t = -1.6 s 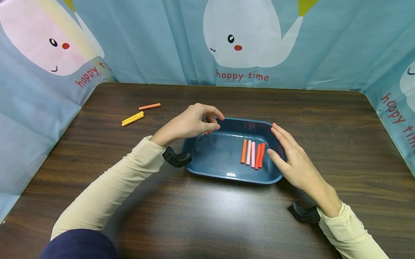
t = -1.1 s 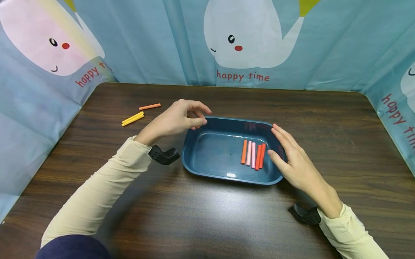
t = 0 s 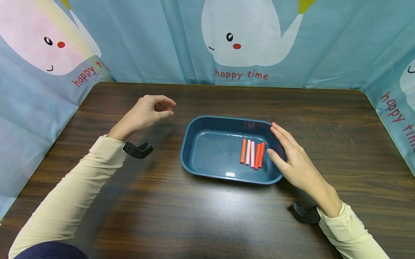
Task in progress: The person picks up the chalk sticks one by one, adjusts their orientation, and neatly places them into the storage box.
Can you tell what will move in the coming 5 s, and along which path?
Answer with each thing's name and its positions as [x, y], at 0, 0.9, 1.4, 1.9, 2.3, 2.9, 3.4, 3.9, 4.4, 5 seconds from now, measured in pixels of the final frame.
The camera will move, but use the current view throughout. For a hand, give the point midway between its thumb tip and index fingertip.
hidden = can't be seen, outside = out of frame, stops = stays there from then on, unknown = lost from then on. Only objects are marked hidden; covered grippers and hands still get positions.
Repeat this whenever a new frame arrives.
orange chalk stick: [149, 106] [149, 106] [149, 106] [148, 106] [147, 106] [150, 106] [154, 107] [159, 110] [167, 114] [183, 121]
left hand: [169, 109] [157, 102] [151, 101] [148, 104] [145, 105] [149, 105] [153, 104] [159, 105] [168, 107] [184, 115]

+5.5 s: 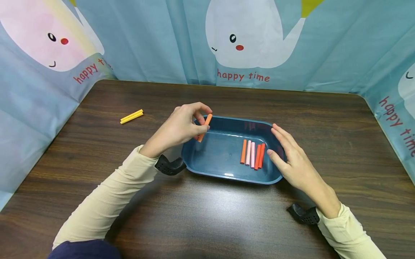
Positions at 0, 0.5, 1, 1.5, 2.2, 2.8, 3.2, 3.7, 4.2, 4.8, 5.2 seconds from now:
orange chalk stick: [205, 128] [218, 134] [228, 140] [233, 145] [236, 149] [239, 151] stops
left hand: [206, 121] [220, 127] [230, 135] [236, 139] [240, 144] [239, 139] [230, 130] [215, 125] [199, 121] [182, 112] [167, 103]

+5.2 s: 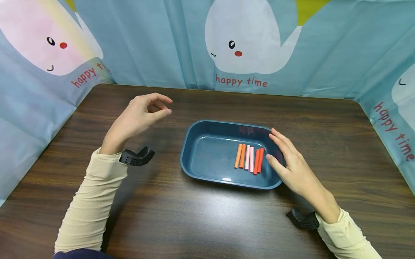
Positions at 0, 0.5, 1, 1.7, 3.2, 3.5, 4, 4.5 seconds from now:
yellow chalk stick: [132, 122] [132, 122] [132, 122] [132, 122] [135, 126] [138, 125] [145, 121] [152, 118]
left hand: [167, 108] [146, 102] [138, 108] [130, 117] [130, 125] [133, 123] [141, 119] [149, 115]

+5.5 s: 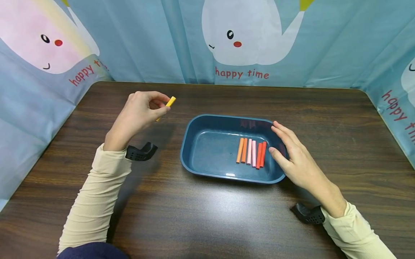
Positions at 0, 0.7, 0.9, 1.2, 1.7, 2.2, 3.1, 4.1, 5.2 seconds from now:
yellow chalk stick: [166, 109] [178, 115] [183, 117] [191, 122] [202, 132] [211, 138] [226, 140] [234, 146] [236, 149]
left hand: [163, 106] [178, 112] [182, 114] [190, 119] [204, 127] [212, 134] [228, 134] [235, 140] [232, 136]

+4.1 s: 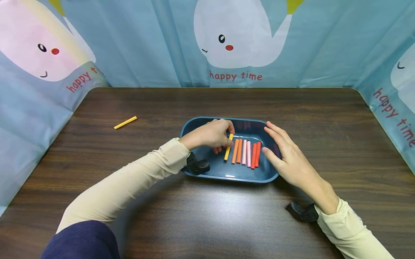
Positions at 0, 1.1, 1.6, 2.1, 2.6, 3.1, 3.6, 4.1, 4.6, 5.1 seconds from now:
left hand: [230, 141] [226, 137] [218, 129] [200, 121] [179, 116] [162, 115] [155, 117] [138, 114] [130, 115] [125, 118]

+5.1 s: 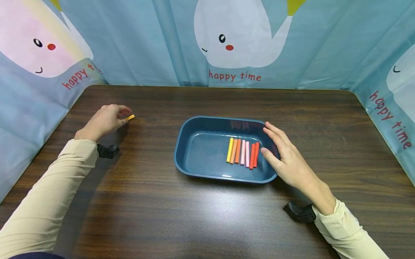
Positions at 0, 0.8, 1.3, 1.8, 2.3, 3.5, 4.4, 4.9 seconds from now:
yellow chalk stick: [125, 120] [131, 119] [141, 117] [146, 118] [154, 118] [189, 126] [208, 133] [215, 135]
left hand: [123, 116] [127, 117] [137, 115] [144, 115] [153, 115] [189, 120] [209, 126] [218, 128]

